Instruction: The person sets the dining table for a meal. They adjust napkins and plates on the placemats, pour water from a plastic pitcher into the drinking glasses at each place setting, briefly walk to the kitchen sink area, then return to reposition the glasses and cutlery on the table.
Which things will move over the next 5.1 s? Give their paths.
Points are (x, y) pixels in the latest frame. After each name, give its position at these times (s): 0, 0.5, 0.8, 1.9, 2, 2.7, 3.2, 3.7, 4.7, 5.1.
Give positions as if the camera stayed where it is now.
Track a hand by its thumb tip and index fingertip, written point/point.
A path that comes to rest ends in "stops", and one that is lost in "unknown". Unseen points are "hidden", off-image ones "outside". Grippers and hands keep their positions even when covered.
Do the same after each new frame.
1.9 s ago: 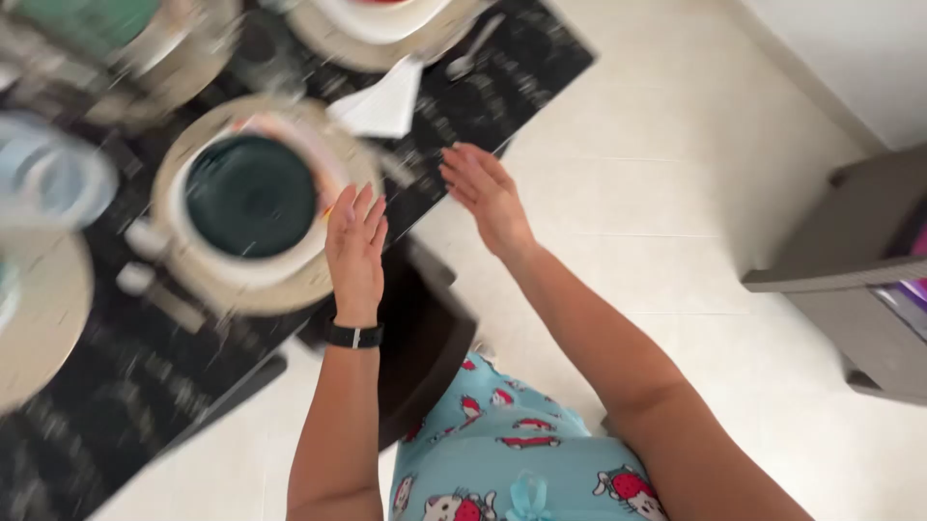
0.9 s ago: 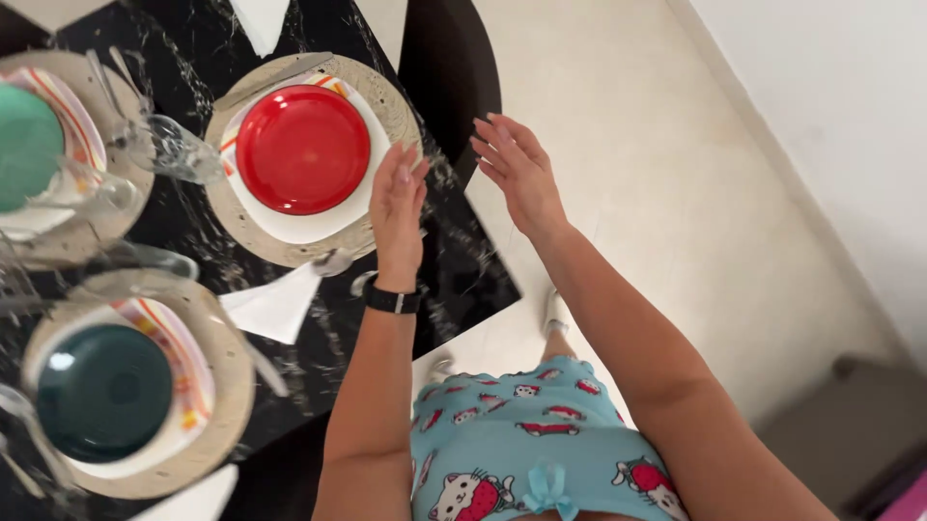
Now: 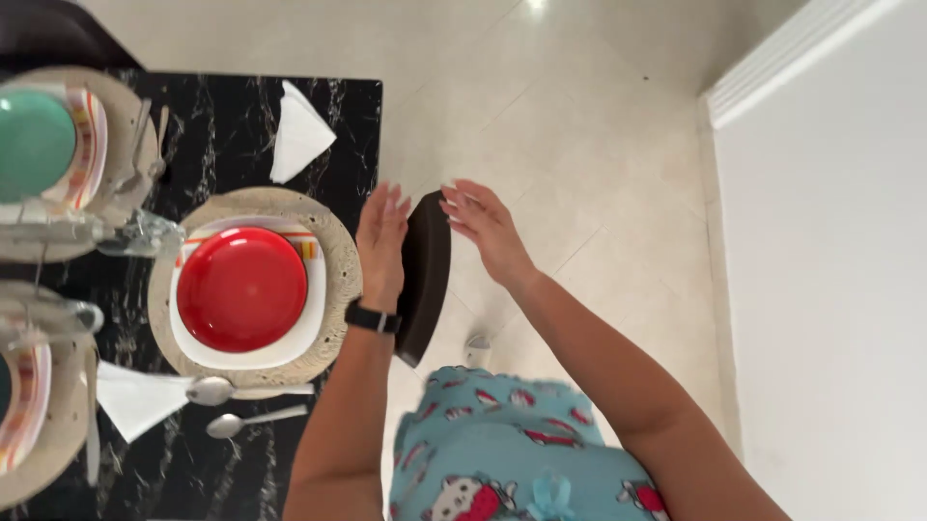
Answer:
left hand: (391, 207)/(385, 186) (310, 149)/(298, 147) (288, 132)/(275, 136) (222, 46)/(198, 64) (230, 53)/(198, 68) (256, 80)/(202, 97) (246, 71)/(191, 89) (244, 73)/(187, 86) outside/(65, 3) outside
right hand: (465, 198)/(456, 183) (366, 97)/(355, 101) (326, 57)/(314, 67) (198, 11)/(183, 18) (203, 24)/(182, 27) (232, 73)/(182, 77) (225, 67)/(175, 73) (218, 62)/(167, 66) outside outside

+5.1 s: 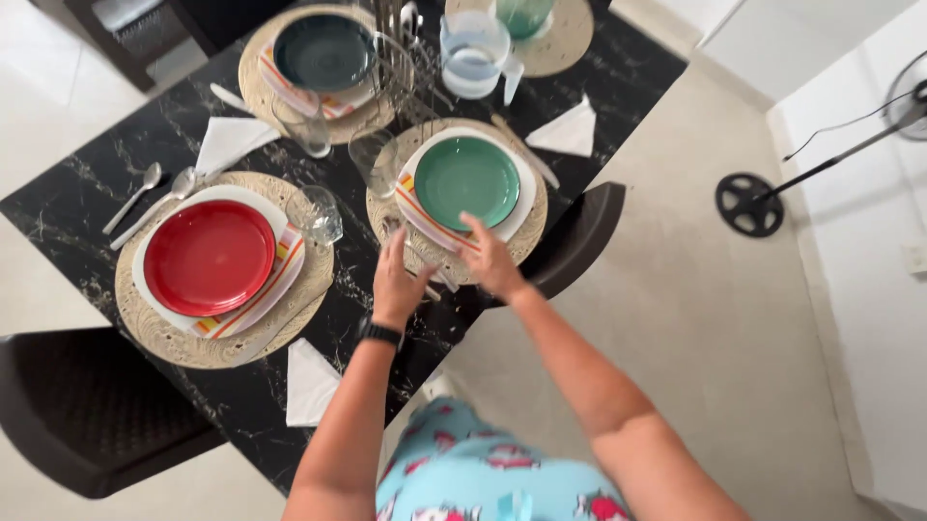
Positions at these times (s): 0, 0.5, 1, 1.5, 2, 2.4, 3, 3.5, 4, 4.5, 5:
translucent plastic pitcher: (474, 54) (474, 54) (473, 42) (480, 45) (530, 60) (497, 136) (488, 137) (487, 131) stops
tall clear drinking glass: (375, 162) (375, 162) (362, 170) (367, 164) (405, 150) (408, 160) (410, 168) stops
left hand: (437, 265)/(403, 228) (426, 150)/(363, 113) (408, 119)/(349, 99) (413, 107)/(349, 90) (442, 129)/(385, 89) (444, 154)/(385, 113) (440, 168)/(382, 130) (440, 171)/(379, 133) stops
right hand: (452, 245)/(463, 214) (509, 89)/(514, 78) (515, 29)/(510, 39) (524, 30)/(519, 44) (599, 29)/(596, 38) (566, 80)/(557, 85) (548, 65)/(545, 85) (538, 58)/(546, 83) (532, 55)/(539, 77) stops

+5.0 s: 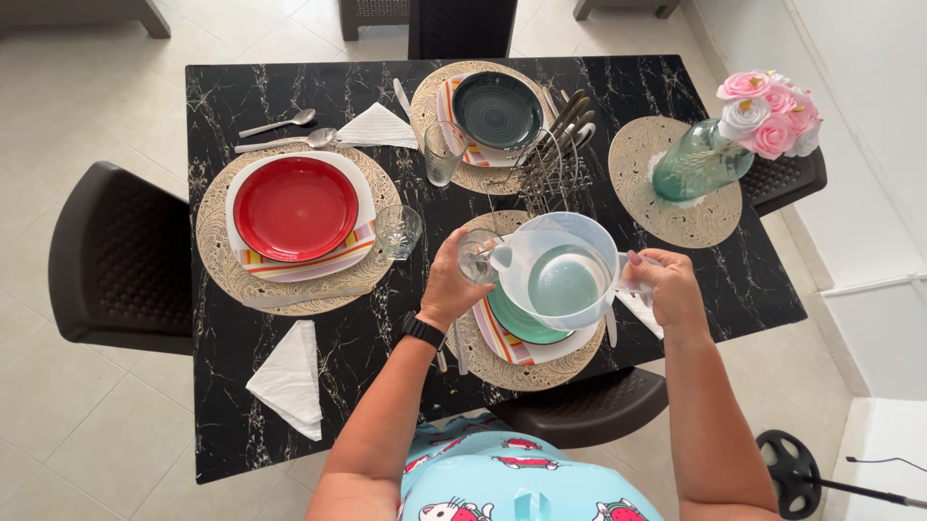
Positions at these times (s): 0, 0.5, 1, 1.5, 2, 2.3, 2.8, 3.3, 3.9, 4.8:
translucent plastic pitcher: (562, 269) (562, 270) (562, 269) (563, 265) (613, 252) (667, 247) (701, 250) (708, 242) (699, 247) (686, 244)
tall clear drinking glass: (481, 256) (481, 257) (480, 257) (478, 248) (528, 218) (583, 204) (602, 202) (592, 207) (598, 210) (607, 208)
left hand: (493, 286)/(464, 227) (493, 286)/(463, 228) (492, 286)/(463, 228) (496, 276)/(468, 219) (560, 239)/(537, 179) (621, 221)/(604, 161) (645, 210)/(627, 160) (637, 210)/(617, 166) (641, 213)/(624, 166) (632, 222)/(620, 173)
right hand: (631, 253)/(628, 274) (631, 253)/(629, 274) (629, 253)/(628, 272) (638, 256)/(631, 275) (689, 274)/(675, 272) (734, 282)/(724, 282) (767, 284)/(757, 287) (775, 273)/(761, 280) (765, 277)/(752, 280) (754, 274)/(744, 274)

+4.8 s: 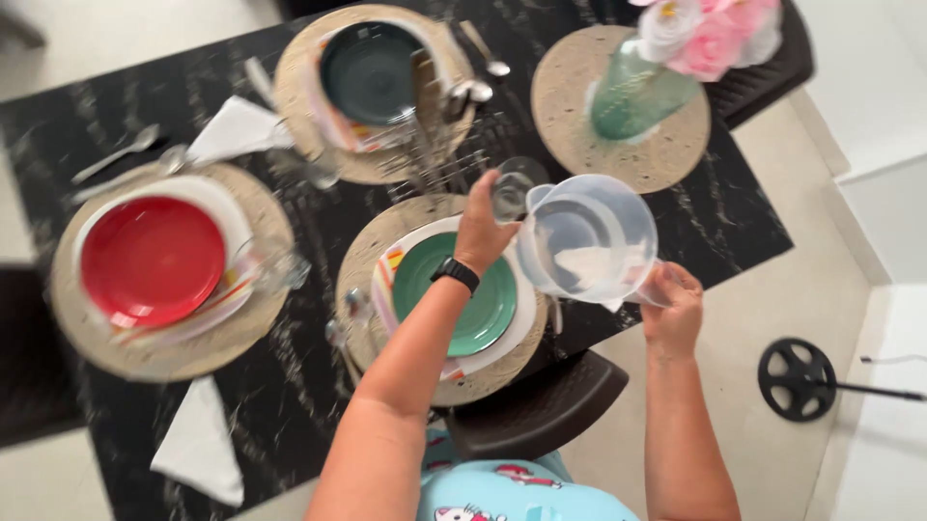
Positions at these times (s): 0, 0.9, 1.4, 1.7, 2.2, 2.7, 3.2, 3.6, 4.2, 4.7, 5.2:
translucent plastic pitcher: (587, 240) (374, 326) (312, 340) (288, 352) (257, 374) (263, 377) (264, 377) (270, 374) (276, 372) stops
tall clear drinking glass: (516, 190) (480, 224) stops
textured clear drinking glass: (271, 266) (274, 274) (220, 343) (193, 366) (191, 376) (208, 372) (207, 375) stops
left hand: (522, 225)/(494, 171) (288, 300)/(221, 266) (226, 380)/(150, 337) (199, 407)/(105, 367) (203, 414)/(111, 378) (221, 409)/(141, 368) (222, 410)/(146, 366) (227, 409)/(149, 366) (231, 406)/(156, 366) (233, 407)/(158, 367) (236, 408)/(164, 365)
right hand: (663, 268)/(653, 270) (456, 331)/(446, 330) (390, 333)/(387, 340) (361, 331)/(359, 339) (320, 344)/(326, 362) (318, 344)/(327, 361) (315, 342)/(323, 358) (319, 341)/(328, 356) stops

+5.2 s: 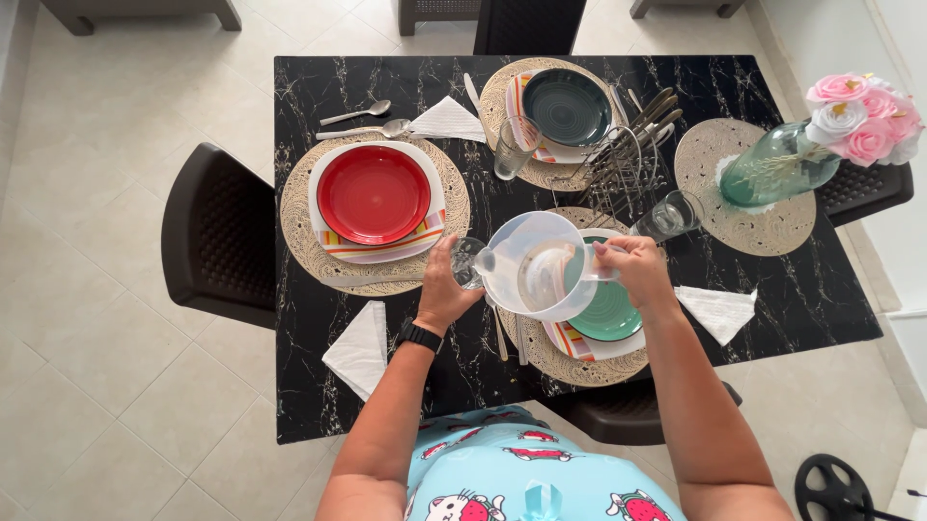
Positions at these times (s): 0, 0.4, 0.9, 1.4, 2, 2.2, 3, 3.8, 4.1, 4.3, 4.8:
translucent plastic pitcher: (539, 266) (540, 265) (540, 266) (547, 256) (562, 251) (561, 253) (555, 251) (392, 309) (244, 379) (136, 400) outside
textured clear drinking glass: (468, 262) (469, 261) (470, 263) (473, 233) (472, 223) (472, 228) (462, 225) stops
left hand: (488, 287)/(455, 234) (490, 287)/(456, 233) (490, 288)/(457, 235) (490, 259)/(460, 205) (488, 243)/(460, 192) (489, 247)/(461, 198) (494, 259)/(460, 194) (341, 348)/(326, 313) (176, 436)/(157, 399) (64, 460)/(38, 425) outside
right hand: (597, 246)/(595, 257) (597, 245)/(596, 257) (596, 247)/(594, 259) (614, 258)/(607, 272) (627, 268)/(616, 273) (627, 269)/(616, 273) (619, 271)/(612, 273) (474, 292)/(468, 300) (332, 337)/(325, 344) (233, 358)/(227, 367) (72, 249)/(70, 263)

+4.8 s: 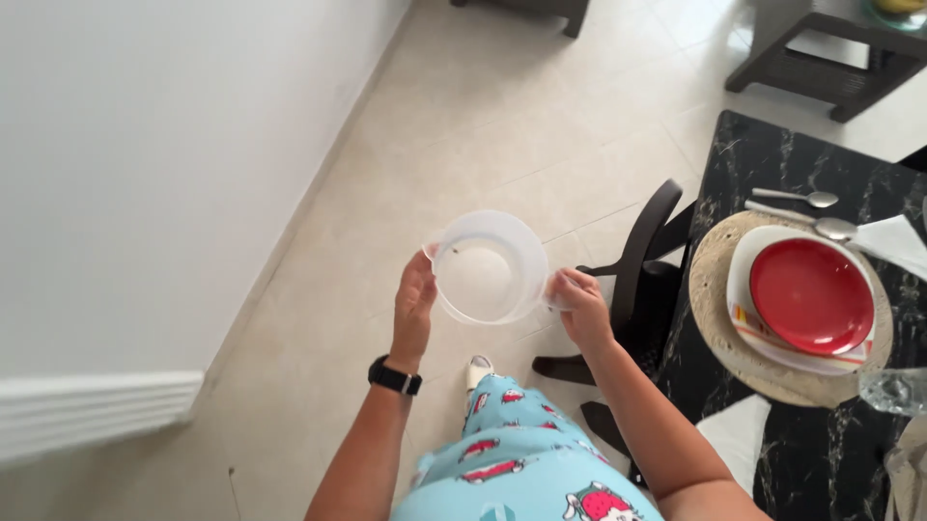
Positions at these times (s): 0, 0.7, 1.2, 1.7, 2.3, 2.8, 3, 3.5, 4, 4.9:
translucent plastic pitcher: (488, 268) (518, 118) (653, 75) (789, 40) outside outside outside outside outside outside
left hand: (436, 278)/(432, 247) (485, 62)/(505, 88) (641, 19)/(651, 50) outside/(787, 27) outside outside outside outside outside outside
right hand: (562, 276)/(552, 286) (573, 141)/(560, 151) (694, 112)/(675, 121) (815, 74)/(791, 81) outside/(913, 138) outside outside outside outside outside

